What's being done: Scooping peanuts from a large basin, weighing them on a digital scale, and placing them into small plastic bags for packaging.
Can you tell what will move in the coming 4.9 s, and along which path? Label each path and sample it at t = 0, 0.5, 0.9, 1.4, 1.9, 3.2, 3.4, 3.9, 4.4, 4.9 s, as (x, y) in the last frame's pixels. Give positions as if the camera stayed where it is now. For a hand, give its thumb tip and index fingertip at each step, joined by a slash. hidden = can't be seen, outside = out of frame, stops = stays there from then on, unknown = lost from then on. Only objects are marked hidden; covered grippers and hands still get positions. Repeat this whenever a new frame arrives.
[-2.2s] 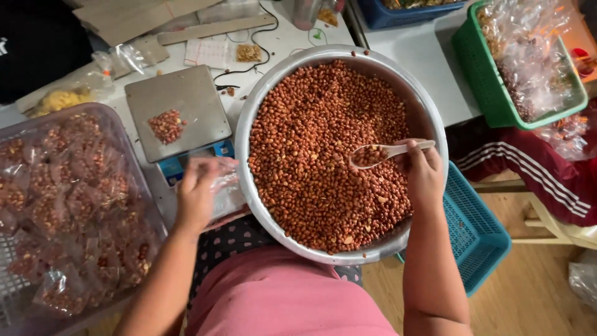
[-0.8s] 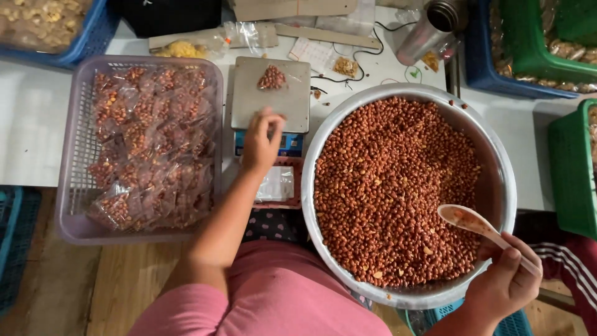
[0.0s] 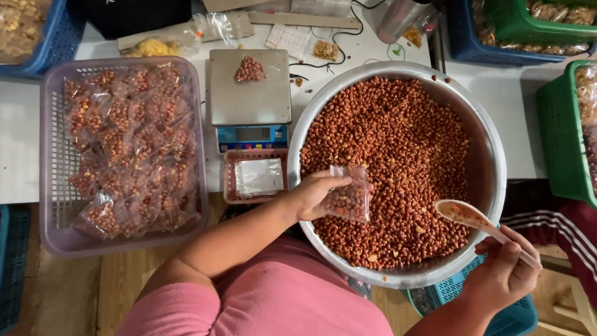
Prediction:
white plastic spoon: (480, 223) (453, 218) (460, 219) (457, 215) (455, 212) (474, 234) (445, 265) (430, 222) (444, 201) (505, 255)
small clear peanut bag: (347, 195) (288, 130) (269, 110) (248, 88) (248, 88) hidden hidden hidden hidden hidden
small clear peanut bag: (250, 69) (250, 69) (262, 65) (366, 191) (343, 184) hidden hidden hidden hidden hidden
small clear peanut bag: hidden hidden hidden hidden hidden hidden hidden (262, 173) (360, 207) (345, 169)
left hand: (348, 180)/(357, 178) (295, 125)/(303, 128) (277, 85)/(267, 57) (367, 206)/(376, 194) (347, 184)/(355, 190) (113, 140)/(91, 133) (221, 143)/(208, 151) (250, 174)/(253, 163) (375, 215)/(379, 202) (362, 150)/(371, 155)
right hand: (517, 243)/(506, 232) (481, 226)/(473, 219) (493, 226)/(477, 221) (490, 223)/(475, 214) (490, 227)/(481, 218) (517, 287)/(512, 275) (469, 272)/(464, 263) (449, 221)/(433, 217) (482, 207)/(462, 199) (530, 257)/(521, 261)

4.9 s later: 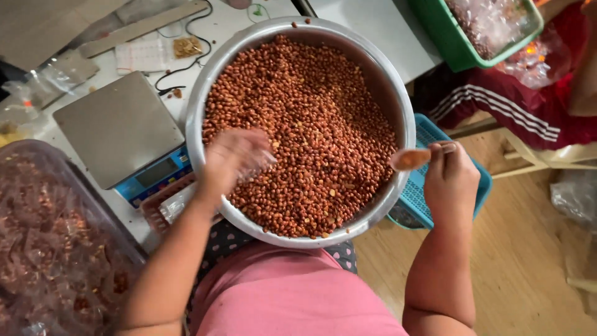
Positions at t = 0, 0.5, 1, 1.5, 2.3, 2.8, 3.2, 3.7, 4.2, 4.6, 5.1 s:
white plastic spoon: (422, 156) (363, 153) (352, 148) (324, 141) (371, 141) (370, 148) (357, 144) (384, 149) (356, 156) (340, 143) (334, 139)
small clear peanut bag: (252, 159) (118, 135) (115, 136) (115, 136) (115, 136) (97, 149) (80, 268) hidden hidden hidden hidden
small clear peanut bag: hidden hidden (188, 200) (234, 184) (162, 161) (141, 155) (127, 150) stops
small clear peanut bag: hidden hidden hidden hidden hidden hidden hidden hidden (173, 186) (284, 177) (281, 177)
left hand: (247, 137)/(261, 135) (156, 147)/(130, 123) (188, 212)/(187, 194) (253, 183)/(244, 176) (174, 151)/(176, 147) (133, 147)/(85, 137) (110, 250)/(88, 242) (188, 218)/(197, 198) (152, 183)/(169, 183) (293, 191)/(285, 178) (284, 181)/(290, 171)
right hand: (439, 147)/(436, 154) (379, 143)/(366, 148) (374, 136)/(362, 138) (347, 125)/(336, 129) (396, 138)/(387, 134) (393, 146)/(386, 140) (381, 138)/(376, 135) (394, 156)/(384, 143) (376, 146)/(364, 148) (368, 131)/(353, 130) (363, 128)/(350, 128)

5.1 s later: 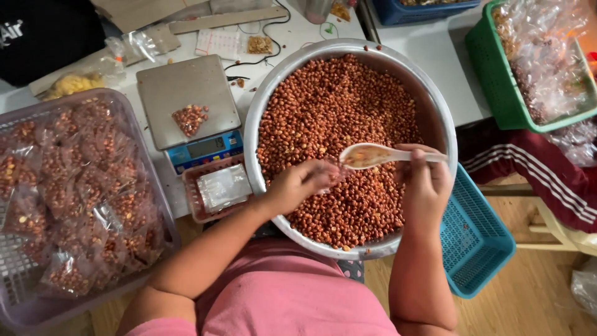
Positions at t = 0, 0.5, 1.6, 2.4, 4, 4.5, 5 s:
white plastic spoon: (387, 155) (432, 172) (424, 164) (417, 169) (404, 181) (422, 172) (436, 166)
small clear peanut bag: (326, 177) (179, 90) (179, 90) (179, 90) (174, 84) (80, 213) hidden
small clear peanut bag: hidden hidden hidden (234, 180) hidden (177, 111) (177, 111)
left hand: (330, 182)/(337, 174) (225, 109)/(190, 91) (231, 196)/(227, 177) (248, 177)/(250, 174) (217, 104)/(178, 73) (93, 211)/(85, 203) (197, 190)/(192, 172)
right hand: (418, 151)/(405, 148) (459, 173)/(448, 171) (434, 179)/(426, 171) (434, 174)/(427, 169) (427, 179)/(420, 174) unknown

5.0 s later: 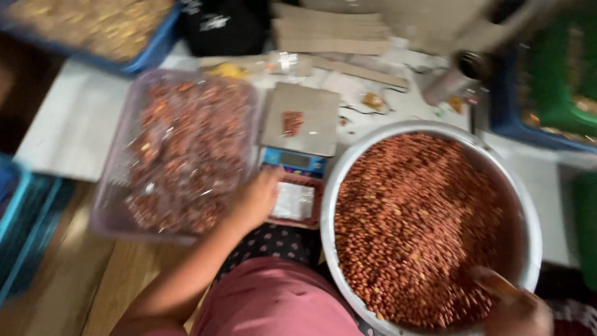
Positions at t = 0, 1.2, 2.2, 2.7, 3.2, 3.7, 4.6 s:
white plastic spoon: (499, 286) (442, 238) (496, 285) (488, 290) (482, 294) (457, 271) (470, 249)
small clear peanut bag: (293, 123) (293, 123) (302, 117) (179, 171) hidden hidden hidden
small clear peanut bag: hidden (398, 239) (327, 161) (300, 133) stops
small clear peanut bag: hidden hidden hidden hidden hidden (291, 202) (397, 242)
left hand: (274, 190)/(279, 174) (401, 257)/(400, 243) (318, 130)/(305, 104) (201, 176)/(191, 164) (262, 183)/(264, 170) (291, 211)/(288, 200) (393, 254)/(394, 242)
right hand: (482, 322)/(480, 311) (470, 247)/(456, 244) (528, 297)/(517, 290) unknown

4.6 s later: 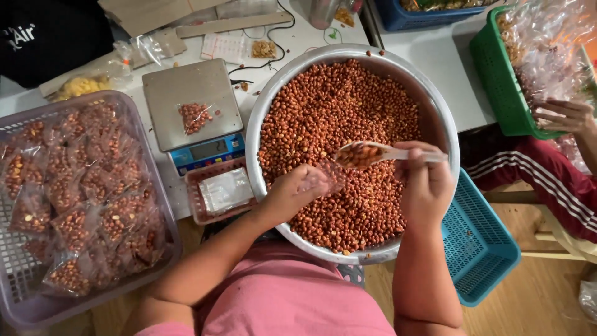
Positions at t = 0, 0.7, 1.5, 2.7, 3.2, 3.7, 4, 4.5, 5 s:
white plastic spoon: (384, 154) (415, 161) (423, 177) (429, 189) (420, 185) (412, 181) (407, 178) (382, 164) (364, 157)
small clear peanut bag: (196, 118) (196, 118) (269, 154) hidden (173, 114) stops
small clear peanut bag: (323, 179) (236, 101) (175, 99) (165, 105) (9, 232) hidden hidden hidden hidden
small clear peanut bag: hidden hidden hidden hidden hidden hidden (223, 183) (250, 173) (319, 179)
left hand: (328, 190)/(326, 179) (242, 108)/(252, 106) (258, 138)/(257, 139) (215, 124)/(183, 89) (51, 216)/(42, 207) (145, 190)/(121, 172) (222, 198)/(232, 184) (260, 170)/(258, 165) (329, 192)/(324, 179)
right hand: (412, 149)/(398, 155) (440, 157)/(427, 156) (451, 175)/(437, 173) (443, 192)/(443, 190) unknown

